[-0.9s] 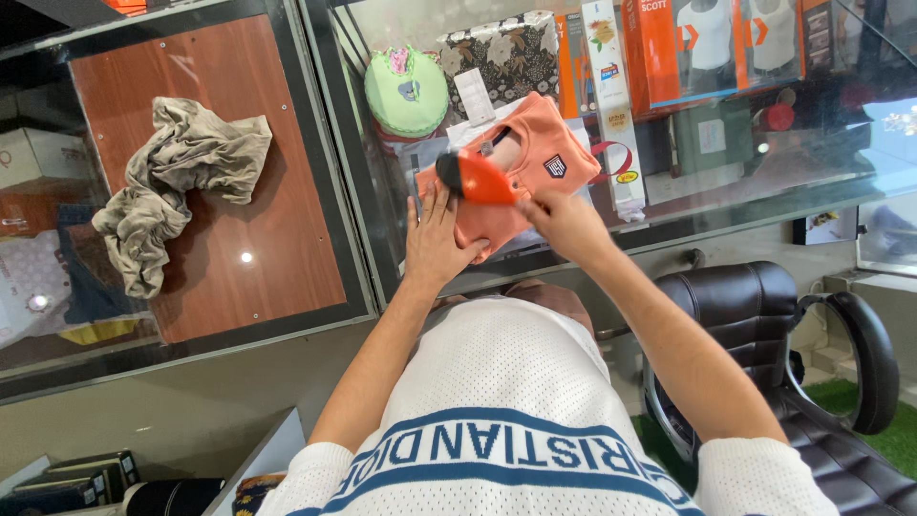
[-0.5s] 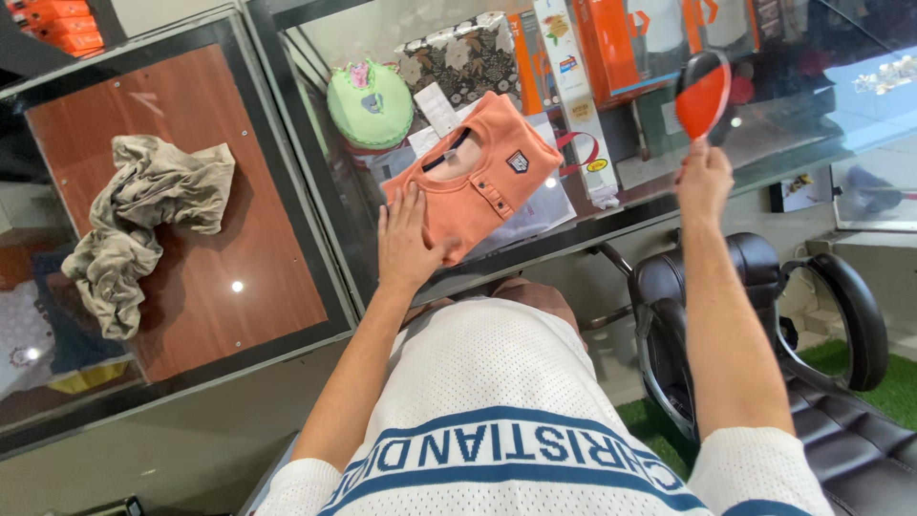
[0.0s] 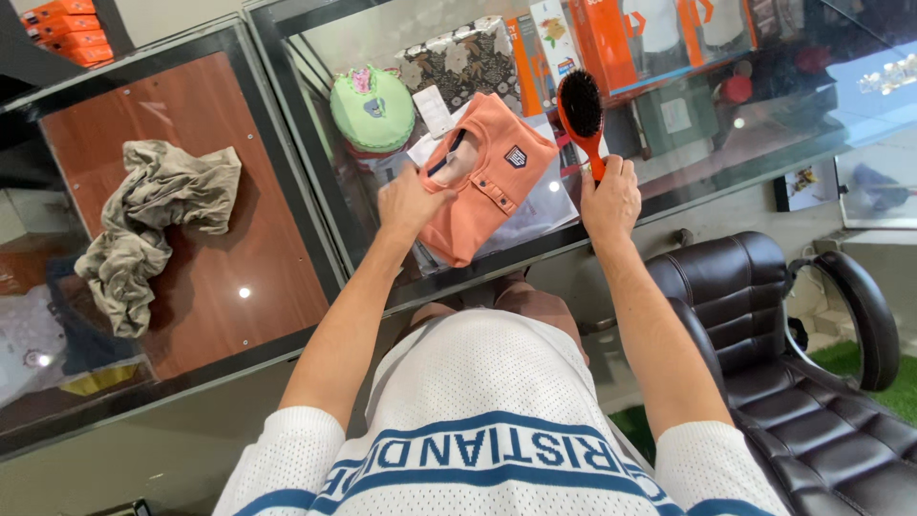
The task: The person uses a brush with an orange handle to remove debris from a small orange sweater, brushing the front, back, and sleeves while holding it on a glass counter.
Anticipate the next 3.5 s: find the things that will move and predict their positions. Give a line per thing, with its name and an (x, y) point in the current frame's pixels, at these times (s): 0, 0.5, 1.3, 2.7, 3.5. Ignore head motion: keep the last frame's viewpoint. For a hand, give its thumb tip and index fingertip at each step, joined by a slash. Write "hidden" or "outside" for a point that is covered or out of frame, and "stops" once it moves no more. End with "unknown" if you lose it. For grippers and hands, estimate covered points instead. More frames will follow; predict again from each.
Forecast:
small orange sweater: (480, 179) (437, 228) (218, 505) outside outside
white paper sheet: hidden hidden (141, 459) outside hidden
left hand: (457, 195)/(420, 174) (433, 248)/(418, 220) (223, 515)/(220, 478) outside outside
right hand: (588, 173)/(606, 164) (487, 179)/(457, 189) (149, 482)/(145, 477) outside outside

